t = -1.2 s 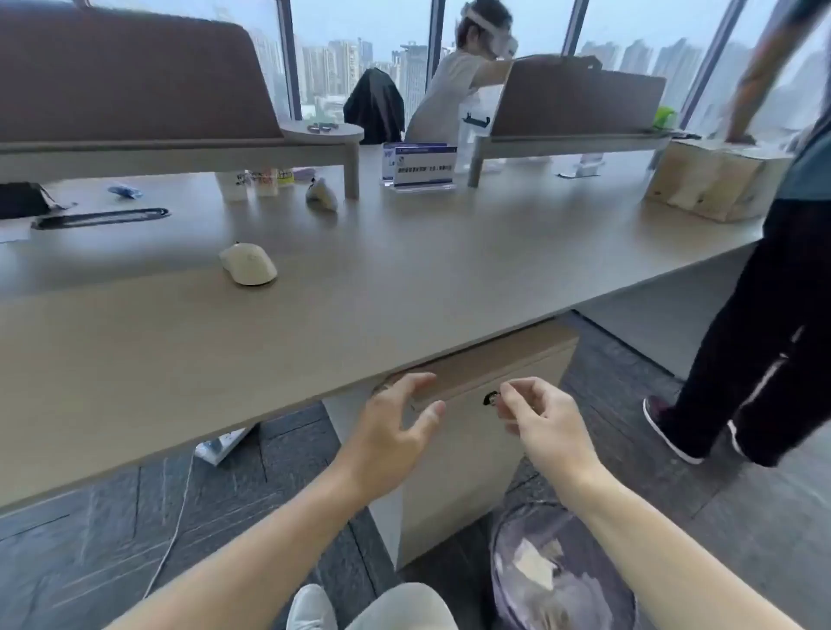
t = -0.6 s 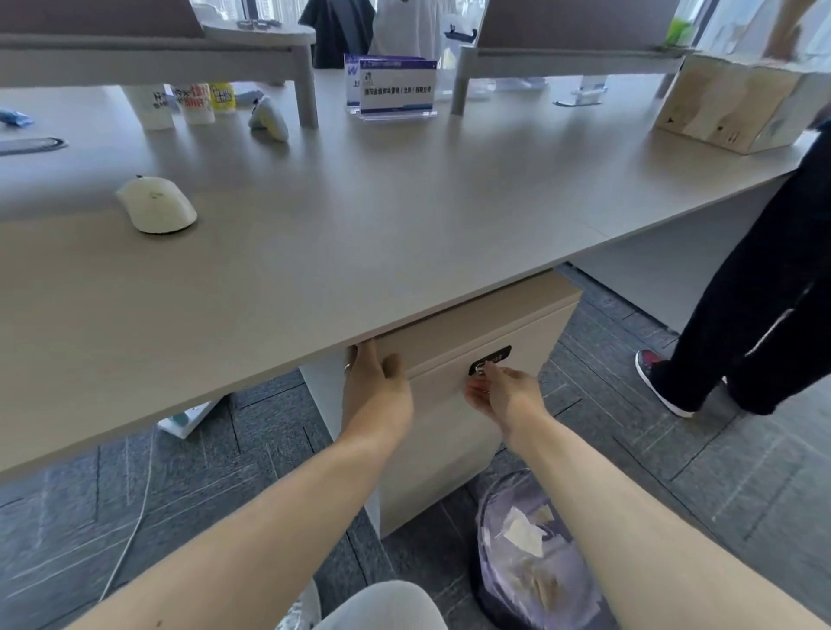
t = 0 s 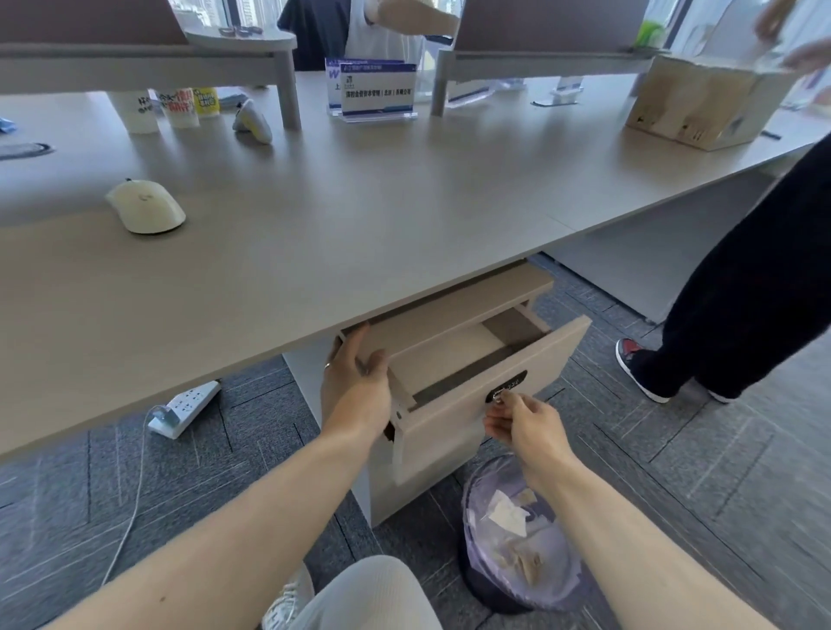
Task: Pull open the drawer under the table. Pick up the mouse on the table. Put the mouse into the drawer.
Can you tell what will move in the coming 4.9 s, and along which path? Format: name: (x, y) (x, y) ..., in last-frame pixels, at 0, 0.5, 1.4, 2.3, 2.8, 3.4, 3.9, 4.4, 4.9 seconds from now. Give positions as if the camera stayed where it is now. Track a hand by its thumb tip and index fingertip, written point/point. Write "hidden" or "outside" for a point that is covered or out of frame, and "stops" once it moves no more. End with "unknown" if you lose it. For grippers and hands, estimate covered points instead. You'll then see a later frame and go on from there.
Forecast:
light wooden drawer with lock: (478, 384) (502, 423) (493, 431) stops
white computer mouse: (145, 207) (145, 207) (145, 207) (145, 207) (136, 202) (208, 154) (571, 282) (553, 361) (490, 365)
left hand: (379, 346)/(368, 316) (371, 367)/(370, 327) (217, 193)/(238, 194) outside outside outside/(31, 176) (340, 244)/(354, 248) (389, 353)/(349, 327) (373, 342)/(362, 330)
right hand: (507, 397)/(495, 403) (589, 481)/(572, 493) (530, 207)/(518, 207) (57, 189)/(99, 151) (99, 205)/(105, 170) (158, 148)/(181, 123) (546, 291)/(568, 241) (534, 374)/(559, 335) (482, 379)/(503, 342)

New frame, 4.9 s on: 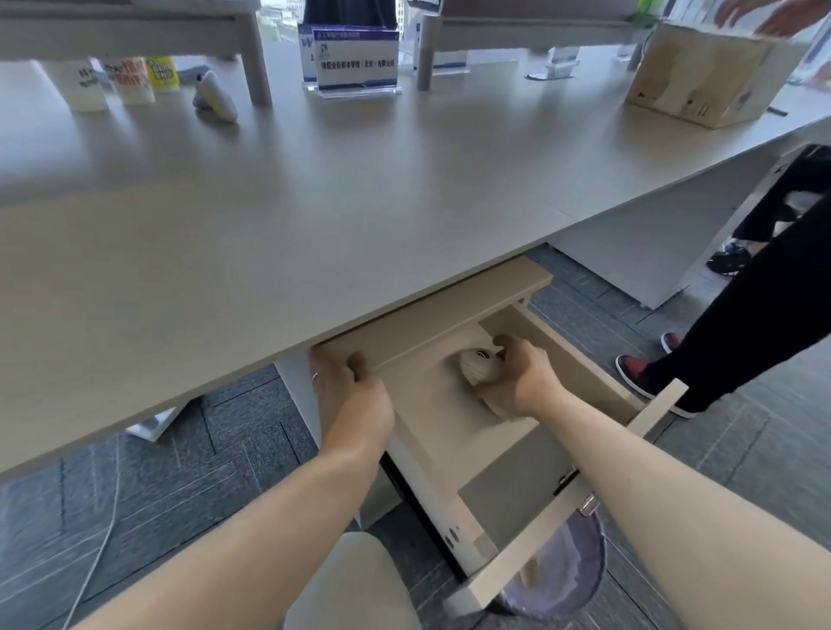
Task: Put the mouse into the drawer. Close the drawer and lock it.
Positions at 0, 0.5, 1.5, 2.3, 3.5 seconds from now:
light wooden drawer with lock: (513, 461) (513, 461) (489, 428) (442, 369) (443, 365)
left hand: (352, 353)/(340, 338) (355, 353)/(338, 339) (343, 379)/(348, 378) (339, 373)/(335, 357) (336, 368)/(333, 365)
right hand: (476, 386)/(498, 343) (474, 401)/(486, 349) (579, 430)/(562, 400) (471, 361)/(474, 322) (526, 312)/(537, 288)

